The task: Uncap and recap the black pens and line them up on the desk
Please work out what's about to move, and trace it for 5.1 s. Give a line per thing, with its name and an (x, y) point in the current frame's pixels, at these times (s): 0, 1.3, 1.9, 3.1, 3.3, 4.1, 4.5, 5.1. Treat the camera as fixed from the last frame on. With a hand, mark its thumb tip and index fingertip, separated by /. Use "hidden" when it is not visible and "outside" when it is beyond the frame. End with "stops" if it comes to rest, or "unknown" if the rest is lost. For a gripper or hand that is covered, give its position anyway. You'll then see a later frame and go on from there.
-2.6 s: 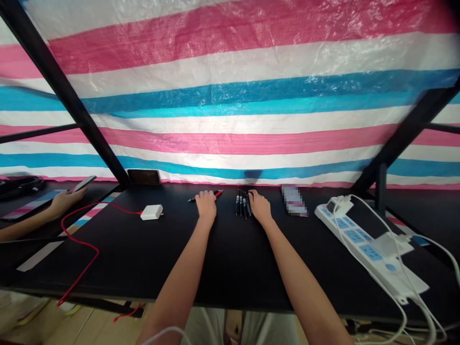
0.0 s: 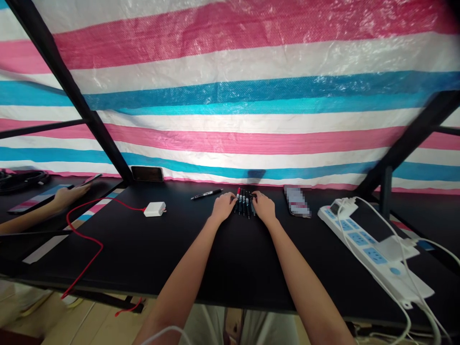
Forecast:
black pen: (206, 194) (233, 193) (238, 193) (234, 198) stops
thin black pen refill: hidden hidden (252, 192) (256, 203) stops
right hand: (255, 198)/(253, 194) (252, 190)/(248, 188) (258, 186)/(251, 187) (256, 197)/(254, 192) stops

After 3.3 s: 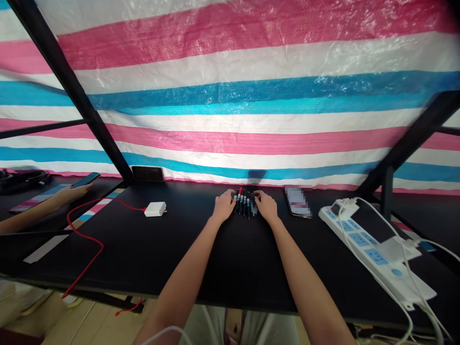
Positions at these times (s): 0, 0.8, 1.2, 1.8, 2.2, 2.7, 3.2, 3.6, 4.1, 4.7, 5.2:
thin black pen refill: (256, 203) (256, 204) (256, 204) (256, 205) (256, 205) (256, 204) (256, 204) (256, 203) (263, 191) stops
left hand: (235, 199)/(235, 193) (235, 197)/(234, 195) (235, 196)/(234, 195) (230, 194)/(230, 195) (232, 195)/(231, 195) (235, 198)/(231, 198) (233, 200)/(230, 200) (232, 200)/(229, 200) (232, 196)/(229, 199) (237, 197)/(236, 198) (237, 197)/(236, 197)
right hand: (257, 197)/(255, 193) (257, 198)/(254, 194) (256, 198)/(255, 193) (260, 197)/(259, 197) (260, 197)/(259, 198) (256, 200)/(257, 200) (258, 202)/(259, 201) (257, 201)/(260, 200) (259, 192)/(258, 200) (254, 192)/(251, 192) (263, 186)/(256, 189)

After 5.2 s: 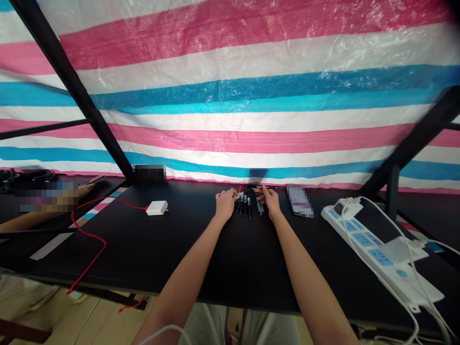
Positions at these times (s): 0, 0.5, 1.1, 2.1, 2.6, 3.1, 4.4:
black pen: (239, 195) (241, 195) (242, 195) (241, 196) (232, 186) (227, 188) (204, 197)
thin black pen refill: (264, 189) (265, 188) (266, 188) (263, 188) (249, 167) hidden hidden
left hand: (238, 196)/(237, 196) (239, 196)/(239, 196) (240, 197)/(240, 197) (240, 197)/(239, 197) (231, 190)/(232, 189) (225, 191)/(224, 192) (218, 192)/(215, 187)
right hand: (264, 185)/(258, 188) (267, 184)/(260, 188) (267, 184)/(260, 188) (265, 185)/(259, 189) (264, 190)/(263, 193) (261, 197)/(262, 198) (260, 193)/(260, 200)

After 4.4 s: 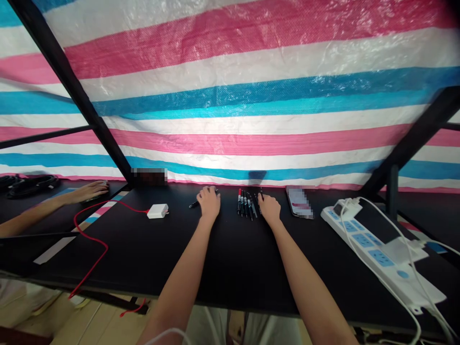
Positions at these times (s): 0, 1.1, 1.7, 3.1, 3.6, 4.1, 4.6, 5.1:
red pen: (239, 200) (232, 198) (237, 196) (241, 198) (242, 197) (229, 186) (227, 187) (223, 193)
thin red pen refill: (259, 195) (260, 193) (259, 191) (260, 190) (263, 189) (242, 166) hidden hidden
left hand: (218, 194)/(214, 189) (230, 199)/(230, 192) (235, 198)/(236, 197) (240, 199)/(241, 198) (240, 200)/(242, 199) (228, 190)/(231, 186) (228, 190)/(228, 187) (225, 194)/(223, 195)
right hand: (259, 195)/(259, 202) (254, 192)/(252, 195) (256, 190)/(252, 193) (257, 189)/(254, 191) (254, 191)/(252, 192) (258, 194)/(256, 194) (258, 200)/(254, 198) (259, 199)/(253, 197)

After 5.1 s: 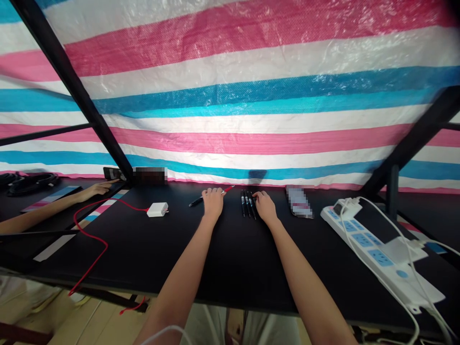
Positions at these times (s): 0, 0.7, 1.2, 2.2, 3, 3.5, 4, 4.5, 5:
red pen: (223, 192) (213, 195) (202, 199) stops
black pen: (243, 203) (243, 203) (243, 202) (237, 198) (237, 195) stops
thin black pen refill: (256, 205) (256, 205) (257, 203) (265, 191) (263, 192) (263, 189) stops
left hand: (225, 193)/(223, 194) (208, 195)/(212, 192) (247, 206)/(248, 200) (237, 202)/(234, 199) (236, 196)/(238, 195) stops
right hand: (259, 198)/(253, 196) (261, 198)/(262, 195) (260, 200)/(262, 199) (262, 188)/(256, 198) (257, 190)/(253, 189) (260, 186)/(252, 190) stops

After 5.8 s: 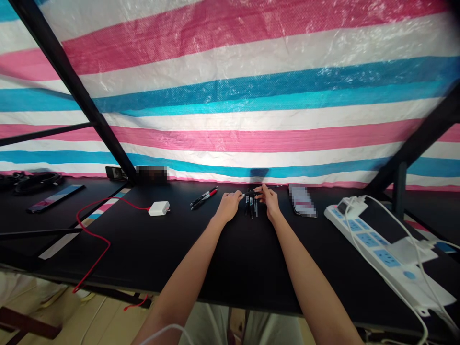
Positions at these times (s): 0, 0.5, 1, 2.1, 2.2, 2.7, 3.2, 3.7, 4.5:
black pen: (242, 195) (239, 189) (233, 188) (215, 196) (215, 196) (210, 199) stops
black pen: (247, 203) (247, 203) (247, 203) (247, 203) (247, 203) (246, 203) (245, 201) (241, 199) (238, 199)
thin black pen refill: (266, 186) (258, 175) hidden hidden hidden hidden hidden hidden hidden
left hand: (241, 196)/(242, 197) (237, 192)/(240, 192) (234, 188)/(232, 189) (218, 195)/(220, 194) (216, 195)/(219, 192) (246, 202)/(247, 196) (246, 202)/(247, 199) (242, 203)/(240, 202) (238, 199)/(237, 198)
right hand: (264, 184)/(256, 189) (269, 183)/(258, 185) (261, 186)/(255, 190) (260, 188)/(254, 193) (260, 188)/(253, 193) (255, 196)/(256, 198) (256, 198)/(255, 197) (264, 198)/(264, 196) (266, 196)/(265, 197)

